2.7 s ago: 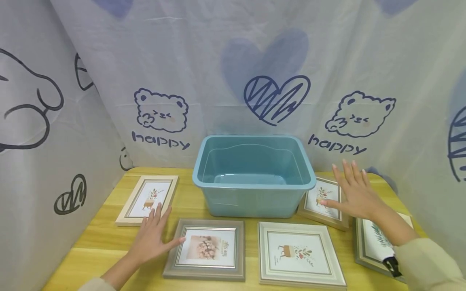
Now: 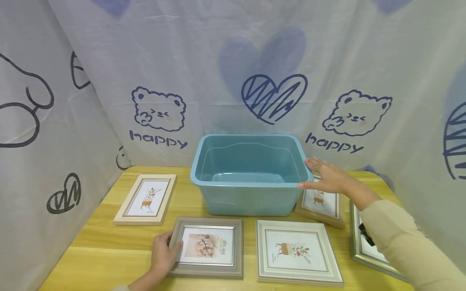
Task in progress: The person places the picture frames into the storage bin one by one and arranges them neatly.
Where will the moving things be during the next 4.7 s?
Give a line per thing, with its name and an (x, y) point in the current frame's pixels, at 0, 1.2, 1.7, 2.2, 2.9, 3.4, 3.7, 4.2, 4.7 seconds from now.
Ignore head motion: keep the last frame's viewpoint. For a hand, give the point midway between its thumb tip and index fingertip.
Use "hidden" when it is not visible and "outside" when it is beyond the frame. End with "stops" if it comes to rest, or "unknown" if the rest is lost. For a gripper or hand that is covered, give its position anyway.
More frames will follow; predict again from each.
gray picture frame with pink flower print: (206, 247) (205, 241) (191, 231) (176, 219) (154, 188) (148, 161) (151, 145) (175, 136) (191, 135)
left hand: (179, 233) (177, 220) (171, 204) (160, 190) (143, 155) (135, 131) (137, 114) (160, 103) (174, 102)

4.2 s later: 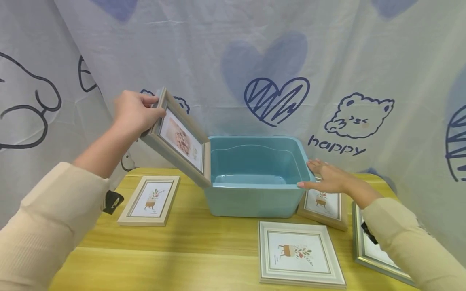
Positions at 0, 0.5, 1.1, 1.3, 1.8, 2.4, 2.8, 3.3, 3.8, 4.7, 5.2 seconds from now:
gray picture frame with pink flower print: (179, 139) (194, 139) (203, 138) (207, 142) (211, 154) (213, 162) (212, 163) (213, 162) (214, 162) (209, 161) (209, 161)
left hand: (164, 107) (178, 105) (186, 111) (192, 116) (201, 129) (207, 140) (208, 146) (210, 152) (209, 151) (199, 142) (185, 160)

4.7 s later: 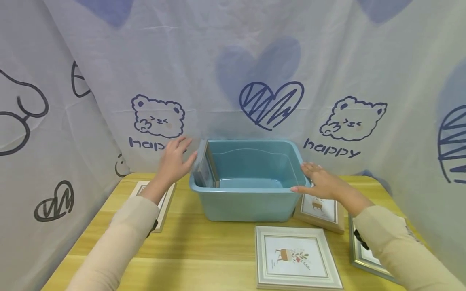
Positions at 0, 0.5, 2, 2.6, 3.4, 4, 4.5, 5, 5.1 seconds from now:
light wood picture frame with deer print: (151, 205) (151, 205) (151, 205) (147, 204) (148, 209) (151, 212) (157, 216) (162, 218) (163, 219)
left hand: (195, 146) (181, 165) (162, 215) (164, 219) (171, 225) (178, 227) (185, 230) (194, 229) (195, 229)

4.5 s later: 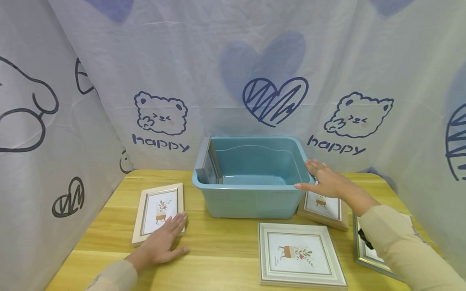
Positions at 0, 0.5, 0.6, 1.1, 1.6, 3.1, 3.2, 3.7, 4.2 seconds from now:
light wood picture frame with deer print: (160, 213) (166, 216) (166, 216) (168, 217) (169, 219) (170, 221) stops
left hand: (188, 227) (197, 226) (198, 226) (200, 225) (205, 221) (151, 196) (148, 196) (145, 203) (151, 208)

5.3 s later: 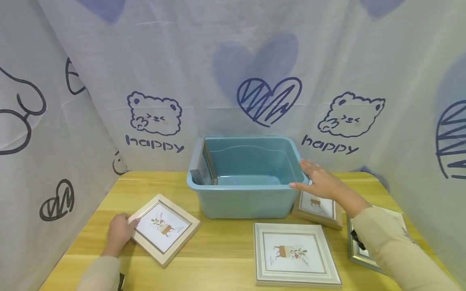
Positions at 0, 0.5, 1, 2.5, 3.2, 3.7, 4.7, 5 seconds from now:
light wood picture frame with deer print: (162, 229) (160, 228) (159, 226) (158, 205) (150, 182) (146, 161) (154, 130) (162, 127)
left hand: (137, 215) (133, 213) (130, 207) (138, 181) (126, 159) (117, 140) (124, 107) (133, 104)

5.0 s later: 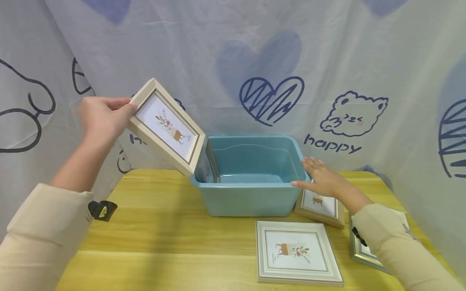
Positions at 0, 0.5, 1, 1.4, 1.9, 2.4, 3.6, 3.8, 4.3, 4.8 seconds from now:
light wood picture frame with deer print: (167, 126) (181, 126) (196, 130) (208, 136) (213, 144) (219, 149) (218, 158) (219, 160) (217, 162) (216, 162)
left hand: (137, 104) (155, 105) (174, 108) (188, 115) (199, 127) (206, 137) (209, 150) (210, 152) (211, 158) (212, 164)

